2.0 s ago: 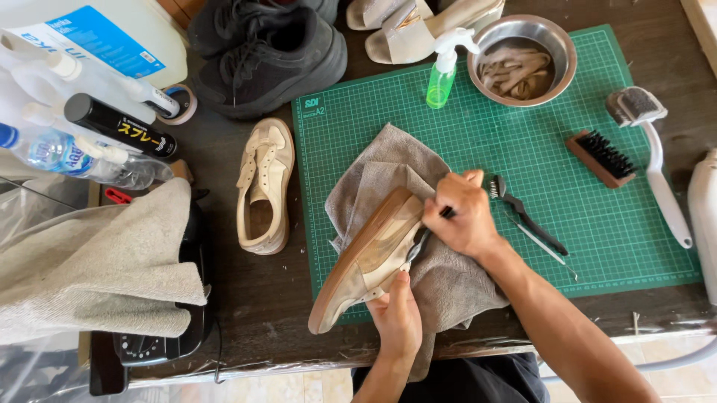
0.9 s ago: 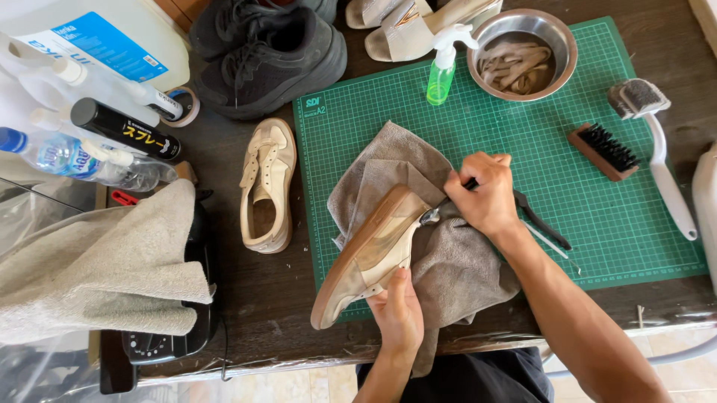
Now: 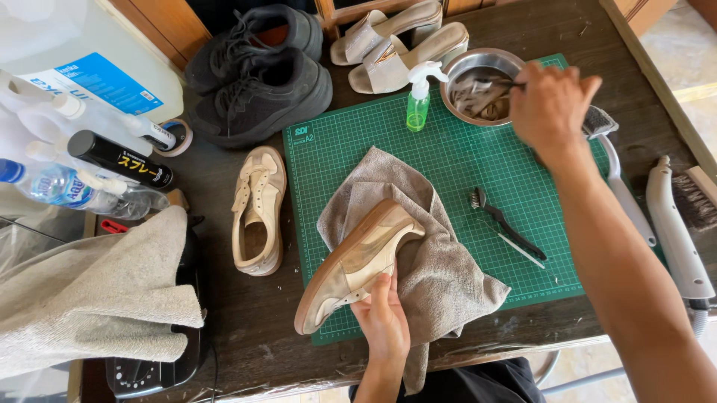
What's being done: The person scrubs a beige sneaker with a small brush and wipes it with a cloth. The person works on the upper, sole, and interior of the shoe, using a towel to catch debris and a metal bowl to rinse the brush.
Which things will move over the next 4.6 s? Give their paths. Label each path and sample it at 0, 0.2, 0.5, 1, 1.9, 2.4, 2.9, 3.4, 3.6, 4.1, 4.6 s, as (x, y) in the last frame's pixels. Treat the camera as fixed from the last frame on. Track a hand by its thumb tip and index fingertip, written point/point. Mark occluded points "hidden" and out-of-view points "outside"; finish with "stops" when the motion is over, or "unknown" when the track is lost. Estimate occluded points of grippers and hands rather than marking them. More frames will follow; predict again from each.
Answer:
small black toothbrush with white bristles: (513, 85) (566, 52) (536, 88) (422, 234) (420, 228) (424, 221) (428, 220) (429, 219) (428, 222) (429, 222) (426, 228)
left hand: (384, 274)/(354, 251) (384, 274)/(360, 248) (381, 275)/(351, 250) (384, 277)/(355, 254) (384, 278)/(361, 252) (384, 279)/(353, 253) (383, 277)/(352, 252) (385, 279)/(353, 256) (384, 280)/(356, 255) (389, 280)/(357, 254) (397, 277)/(370, 251)
right hand: (514, 88)/(521, 80) (565, 61)/(571, 60) (537, 90)/(539, 91) (420, 208)/(446, 227) (421, 201)/(436, 219) (425, 197)/(439, 215) (428, 195)/(443, 212) (429, 192)/(445, 208) (430, 196)/(443, 216) (431, 196)/(446, 212) (428, 198)/(439, 216)

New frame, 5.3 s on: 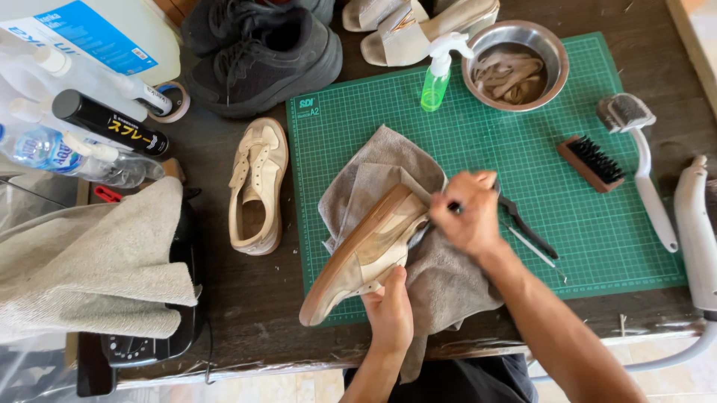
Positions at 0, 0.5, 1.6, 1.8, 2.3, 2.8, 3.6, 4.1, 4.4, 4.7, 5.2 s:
small black toothbrush with white bristles: (431, 224) (432, 223) (429, 224) (437, 213) (429, 224) (421, 236) (425, 238) (423, 239) (429, 233) (436, 222) (435, 226)
left hand: (399, 269)/(374, 240) (397, 269)/(372, 237) (397, 271)/(380, 243) (396, 270)/(375, 241) (396, 267)/(388, 246) (397, 269)/(382, 240) (408, 272)/(389, 239) (406, 276)/(415, 254) (408, 276)/(405, 250) (410, 276)/(410, 251) (410, 274)/(415, 248)
right hand: (439, 193)/(450, 214) (441, 193)/(448, 211) (434, 191)/(449, 214) (445, 184)/(456, 203) (436, 190)/(446, 212) (427, 201)/(441, 222) (428, 203)/(445, 226) (426, 206)/(444, 227) (436, 199)/(450, 220) stops

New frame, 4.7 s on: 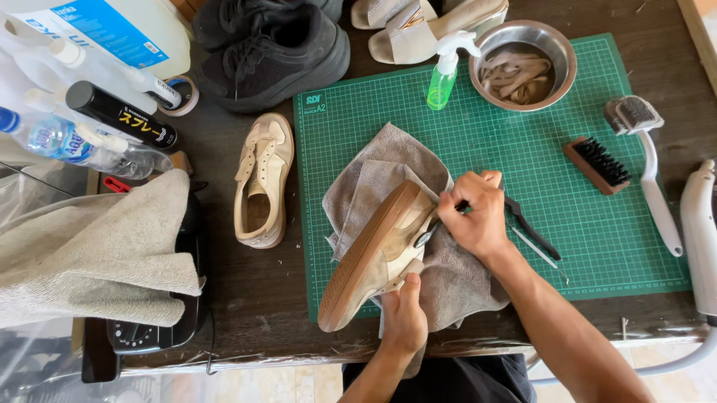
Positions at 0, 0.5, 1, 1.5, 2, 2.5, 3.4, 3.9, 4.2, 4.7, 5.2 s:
small black toothbrush with white bristles: (438, 222) (438, 226) (433, 233) (431, 247) (425, 252) (425, 264) (426, 264) (426, 262) (431, 246) (433, 237) (440, 228)
left hand: (411, 274)/(412, 250) (411, 272)/(417, 247) (413, 272)/(424, 253) (417, 272)/(427, 249) (415, 272)/(426, 248) (412, 277)/(425, 253) (418, 278)/(424, 246) (416, 277)/(426, 247) (413, 277)/(407, 306) (409, 277)/(420, 253) (400, 279)/(396, 245)
right hand: (444, 193)/(459, 213) (443, 197)/(458, 218) (439, 199)/(456, 221) (437, 212)/(454, 234) (437, 214)/(449, 235) (439, 240)/(455, 273) (436, 229)/(456, 256) (439, 227)/(453, 252) (439, 217)/(455, 237) (441, 208)/(458, 228) (449, 200)/(467, 221)

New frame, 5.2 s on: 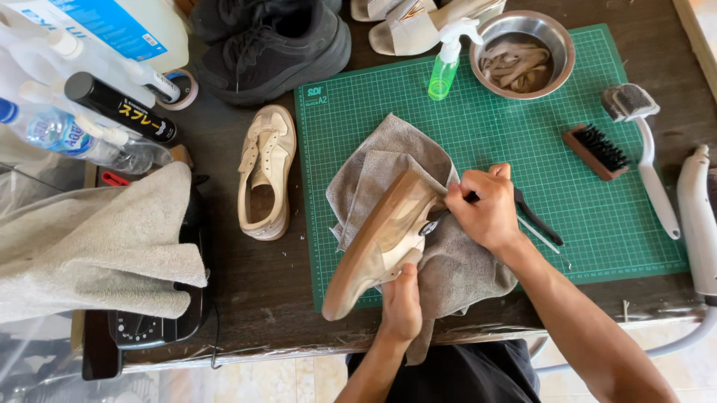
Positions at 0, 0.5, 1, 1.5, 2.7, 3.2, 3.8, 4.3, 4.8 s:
small black toothbrush with white bristles: (447, 213) (424, 222) (429, 216) (437, 208) (438, 202) (442, 199) (435, 211) (431, 219) (430, 212)
left hand: (409, 262)/(403, 230) (390, 263)/(385, 236) (395, 263)/(381, 229) (400, 260)/(390, 223) (394, 264)/(380, 229) (387, 263)/(378, 228) (395, 263)/(374, 228) (394, 261)/(381, 227) (397, 264)/(375, 229)
right hand: (455, 184)/(473, 205) (430, 188)/(447, 209) (436, 183)/(449, 206) (447, 179)/(458, 202) (446, 173)/(461, 193) (451, 170)/(463, 194) (447, 175)/(459, 201) (440, 183)/(452, 206) (437, 180)/(451, 203)

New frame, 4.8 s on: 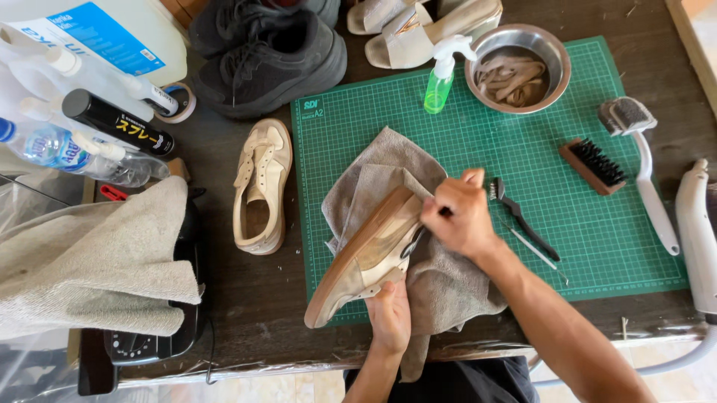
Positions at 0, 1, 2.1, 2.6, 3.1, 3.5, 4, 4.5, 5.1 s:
beige sneaker with gum sole: (366, 255) (343, 258) (351, 261) (355, 259) (352, 258) (352, 258) (352, 257) (349, 255) (352, 268)
small black toothbrush with white bristles: (423, 229) (486, 224) (416, 313) (423, 313) (439, 299) (422, 293) (429, 295) (424, 278) (442, 330)
gray-brown microfiber towel: (421, 245) (421, 245) (403, 239) (407, 241) (414, 239) (416, 236) (417, 231) stops
left hand: (391, 281)/(369, 246) (356, 295)/(331, 252) (397, 299)/(398, 293) (406, 296)/(399, 262) (394, 287)/(397, 262) (394, 283)/(399, 270) (394, 280)/(389, 240) (385, 280)/(376, 236) (398, 305)/(389, 317)
right hand: (430, 198)/(445, 220) (445, 272)/(484, 219) (418, 287)/(413, 292) (419, 285)/(412, 292) (433, 275)/(418, 274) (436, 281)/(419, 273) (433, 277)/(421, 276) (435, 271)/(427, 269) (431, 290)/(417, 299)

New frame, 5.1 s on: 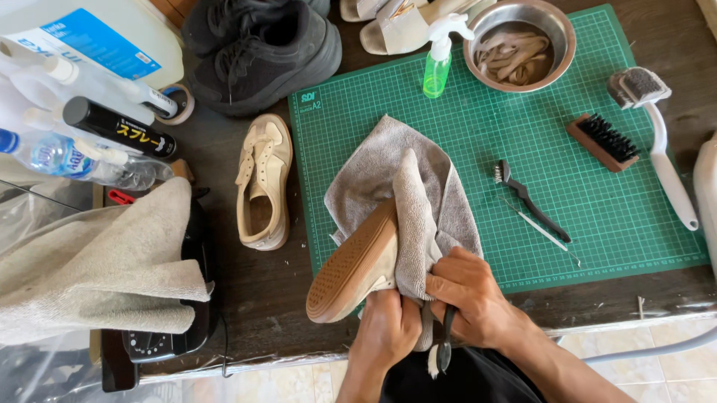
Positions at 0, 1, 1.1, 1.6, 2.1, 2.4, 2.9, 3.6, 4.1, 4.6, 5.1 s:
beige sneaker with gum sole: (356, 263) (353, 257) (352, 257) (333, 247) (380, 229) (412, 224) (392, 247) (393, 266) (373, 265) (381, 267) (399, 266)
small black toothbrush with white bristles: (448, 321) (440, 267) (458, 262) (506, 251) (534, 264) (559, 210) (514, 211) (542, 70) (557, 49) (547, 61) (461, 263)
gray-brown microfiber towel: (416, 218) (424, 223) (425, 222) (430, 235) (443, 255) stops
left hand: (405, 297)/(396, 310) (393, 274)/(396, 308) (394, 273)/(396, 252) (373, 271)/(334, 238) (392, 280)/(353, 242) (445, 302)/(411, 238) (365, 319)/(273, 174) (396, 307)/(330, 261) (392, 308)/(315, 274) (387, 310)/(353, 276) (380, 291)/(379, 318)
right hand: (435, 282)/(421, 292) (447, 261)/(444, 264) (459, 262)/(458, 270) (489, 248)/(477, 255) (481, 270)/(494, 279) (465, 213)/(512, 241) (427, 250)/(492, 253) (548, 80)/(559, 78) (559, 48)/(567, 55) (557, 73)/(551, 60) (454, 233)/(481, 259)

